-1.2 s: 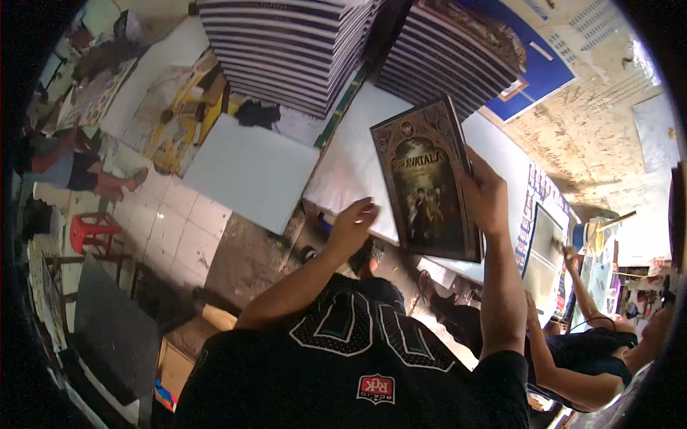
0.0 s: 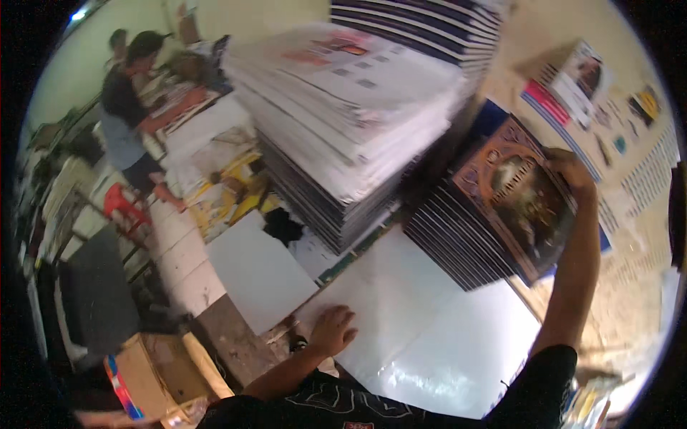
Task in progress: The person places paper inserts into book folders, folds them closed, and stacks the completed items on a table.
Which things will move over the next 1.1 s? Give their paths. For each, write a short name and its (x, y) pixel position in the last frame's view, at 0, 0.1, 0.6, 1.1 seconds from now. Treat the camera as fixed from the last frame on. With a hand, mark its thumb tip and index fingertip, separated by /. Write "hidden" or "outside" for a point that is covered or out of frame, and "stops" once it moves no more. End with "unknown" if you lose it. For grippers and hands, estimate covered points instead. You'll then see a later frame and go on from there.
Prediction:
ornate brown hardcover book folder: (517, 199) (516, 194) (502, 174) (507, 176)
right hand: (550, 160)/(545, 151) (532, 150)/(528, 142) (517, 233)/(507, 186) (527, 222)/(534, 182)

